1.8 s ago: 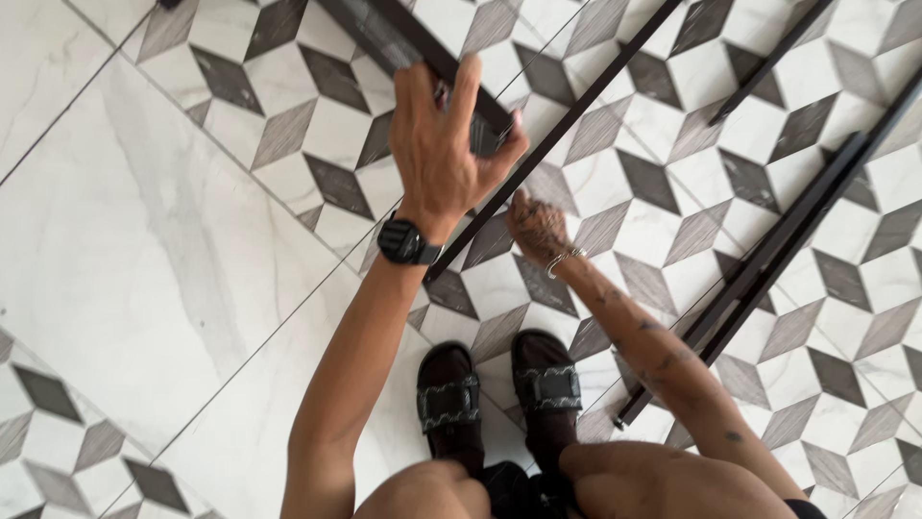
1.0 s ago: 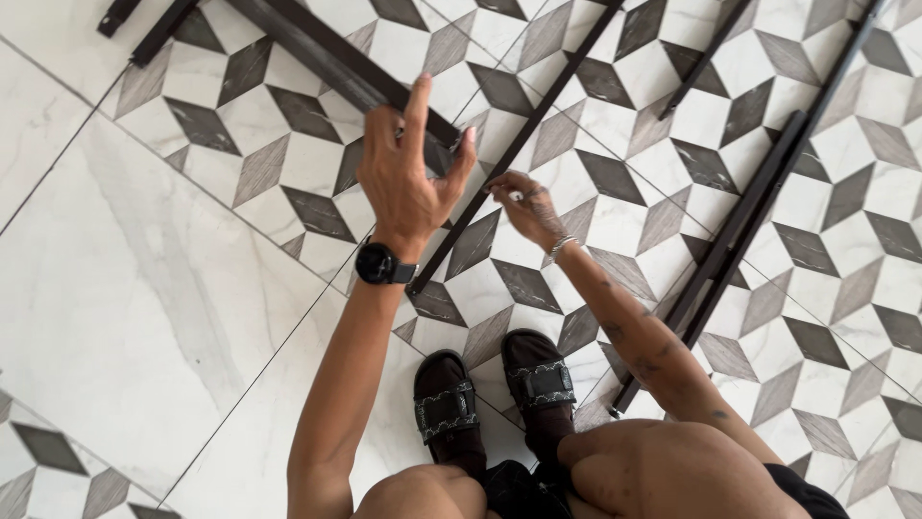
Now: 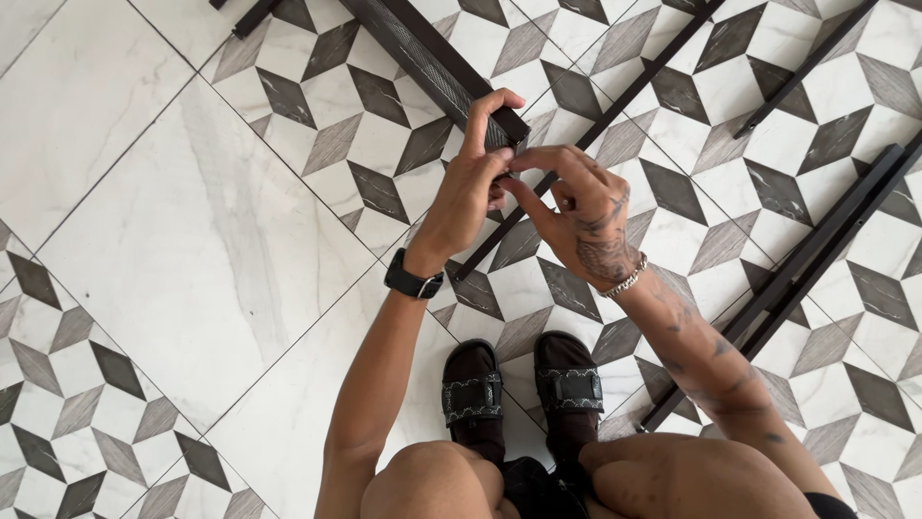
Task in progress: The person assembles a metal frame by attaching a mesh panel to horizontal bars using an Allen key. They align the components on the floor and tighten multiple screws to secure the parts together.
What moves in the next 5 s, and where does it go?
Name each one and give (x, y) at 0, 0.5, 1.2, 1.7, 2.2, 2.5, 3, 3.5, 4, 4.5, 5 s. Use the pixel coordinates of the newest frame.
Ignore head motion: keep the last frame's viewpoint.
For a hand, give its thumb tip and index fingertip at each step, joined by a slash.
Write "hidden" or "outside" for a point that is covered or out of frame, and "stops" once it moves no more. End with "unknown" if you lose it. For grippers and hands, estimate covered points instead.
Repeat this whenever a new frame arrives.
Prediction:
black mesh panel with attached legs: (425, 61) (433, 54) (448, 8) (459, 14) (424, 31) (410, 3) (401, 23) outside outside (315, 6) (451, 35)
long black metal side frame: (605, 123) (605, 123) (617, 124) (646, 142) (704, 146) (715, 143) (700, 139) stops
left hand: (500, 152)/(513, 96) (514, 139)/(511, 115) (525, 145)/(512, 117) (542, 151)/(521, 111) (511, 155)/(478, 59) (504, 145)/(475, 63) (440, 95)/outside outside outside outside (197, 83)/(171, 97)
right hand: (512, 186)/(520, 162) (530, 175)/(560, 176) (571, 157)/(578, 173) (611, 165)/(626, 177) (630, 189)/(670, 193) (651, 201)/(695, 184) (550, 31)/(573, 26) (408, 36)/(420, 4) (380, 28)/(408, 1) (453, 63)/(505, 57) (598, 50)/(604, 11)

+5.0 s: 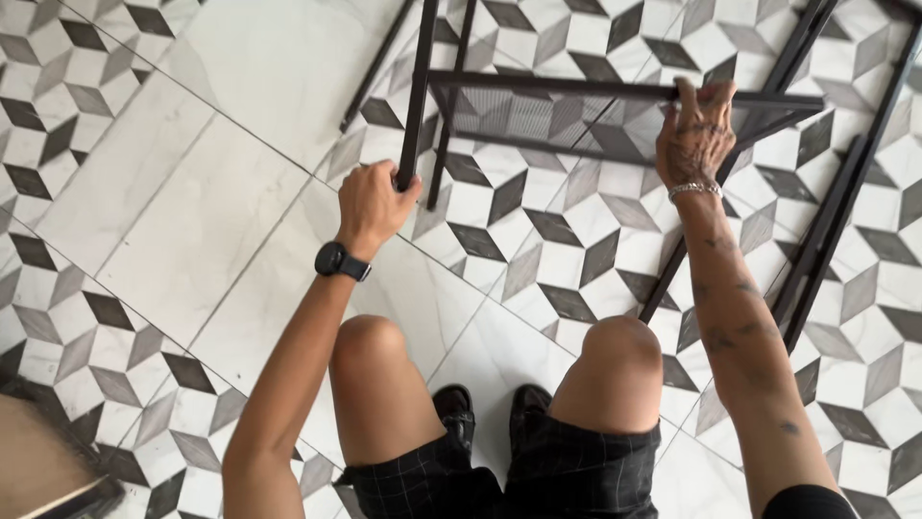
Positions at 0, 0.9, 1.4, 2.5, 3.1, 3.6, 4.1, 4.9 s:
black mesh panel with attached legs: (591, 118) (608, 133) (565, 96) (589, 140) (560, 97) (529, 89) (477, 159) (463, 171)
thin black metal bar: (377, 61) (377, 61) (377, 61) (377, 61) (377, 61) (394, 1) outside outside
left hand: (420, 178)/(397, 191) (436, 176)/(418, 179) (485, 180)/(463, 145) (428, 169)/(427, 145) (376, 136)/(354, 119) (360, 118)/(351, 107) (412, 182)/(435, 147) (419, 182)/(438, 152)
right hand: (673, 109)/(678, 85) (449, 132)/(501, 73) (465, 127)/(488, 95) (469, 169)/(491, 139) (449, 129)/(474, 100) (430, 133)/(456, 117) (402, 184)/(428, 172) (388, 179)/(415, 164)

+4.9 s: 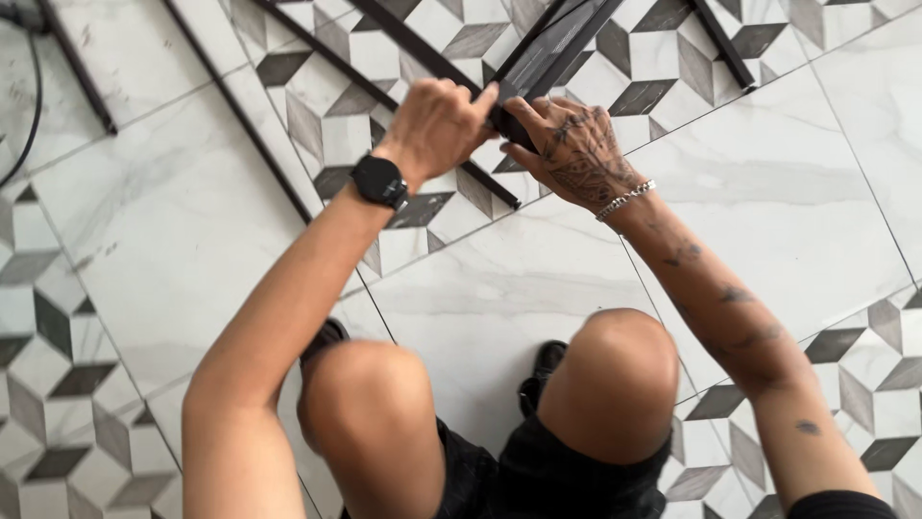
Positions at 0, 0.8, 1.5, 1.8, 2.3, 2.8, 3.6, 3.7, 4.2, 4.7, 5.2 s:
black mesh panel with attached legs: (555, 50) (496, 5) (526, 100) (558, 134) (538, 137) (534, 124) (529, 125) (540, 135) (543, 137) (522, 110) (534, 109)
silver Allen key: hidden hidden hidden hidden hidden hidden hidden hidden hidden (595, 179) (528, 213)
left hand: (506, 131)/(491, 86) (455, 134)/(414, 93) (468, 141)/(478, 140) (513, 151)/(509, 161) (496, 145)/(511, 144) (489, 127)/(515, 126) (482, 162)/(468, 125) (501, 182)/(498, 140) (515, 70)/(501, 101) (541, 155)/(545, 139) (514, 177)/(569, 163)
right hand: (500, 152)/(509, 106) (583, 115)/(580, 78) (594, 199)/(606, 214) (609, 244)/(622, 260) (549, 176)/(585, 170) (565, 164)/(582, 163) (569, 150)/(583, 164) (584, 153)/(586, 169) (590, 154)/(587, 166) (597, 198)/(580, 185) (520, 224)/(522, 221)

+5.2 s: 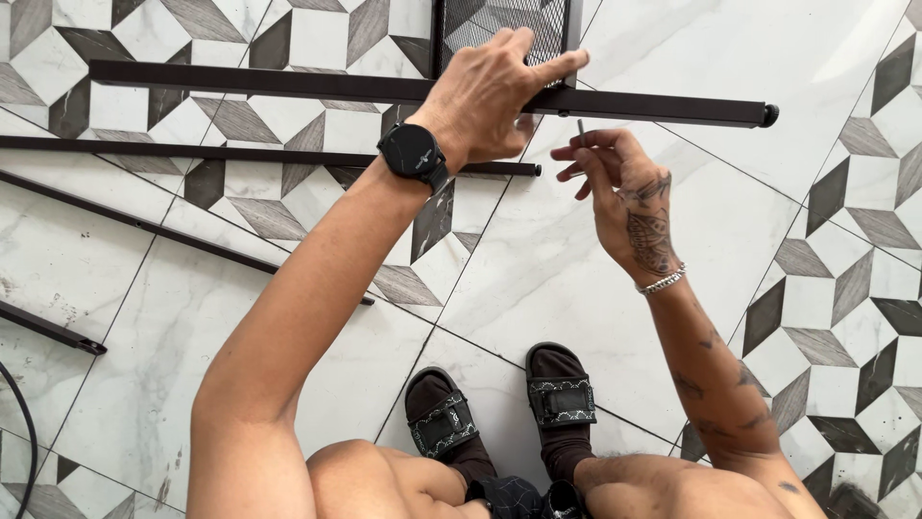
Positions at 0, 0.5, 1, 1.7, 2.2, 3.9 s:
silver Allen key: (581, 131) (565, 133) (563, 133) (565, 133) (561, 131) (553, 141)
left hand: (523, 112)/(582, 51) (508, 93)/(587, 46) (511, 87)/(587, 51) (511, 91)/(584, 53) (506, 87)/(582, 46) (502, 85)/(576, 49)
right hand: (582, 148)/(577, 145) (562, 143)/(560, 144) (556, 140)/(554, 145) (558, 137)/(558, 145) (557, 133)/(550, 134) (539, 164)/(531, 139)

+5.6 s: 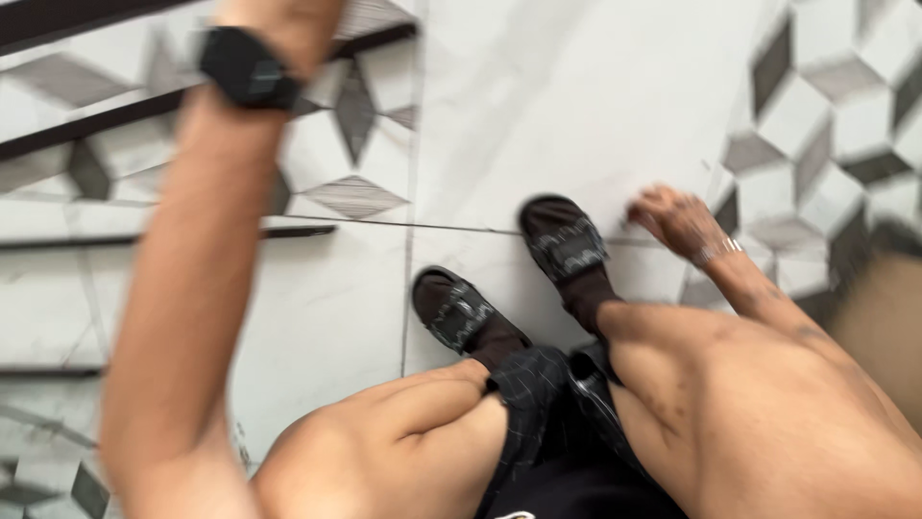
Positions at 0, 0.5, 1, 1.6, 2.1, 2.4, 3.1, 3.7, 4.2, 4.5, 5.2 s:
silver Allen key: hidden (555, 67) outside outside outside outside outside outside outside outside outside
right hand: (632, 219)/(633, 215) (540, 68)/(547, 57) outside outside outside outside outside outside outside outside outside

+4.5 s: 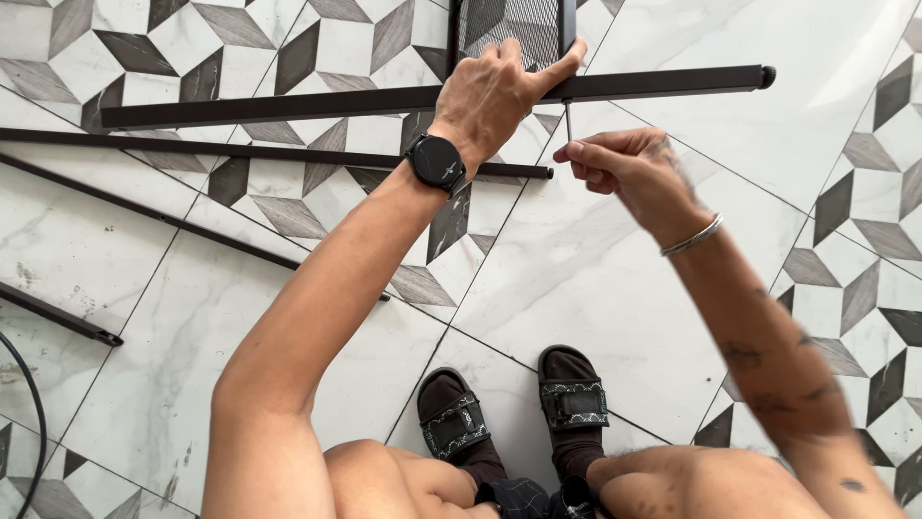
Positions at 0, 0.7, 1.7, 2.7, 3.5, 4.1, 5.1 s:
left hand: (512, 70)/(585, 40) (512, 76)/(586, 44) (518, 80)/(586, 48) (525, 87)/(588, 49) (518, 84)/(587, 45) stops
right hand: (572, 146)/(563, 156) (575, 140)/(549, 125) (593, 162)/(567, 138) (544, 138)/(536, 121) (563, 139)/(544, 143) (570, 129)/(544, 128) (548, 164)/(553, 167)

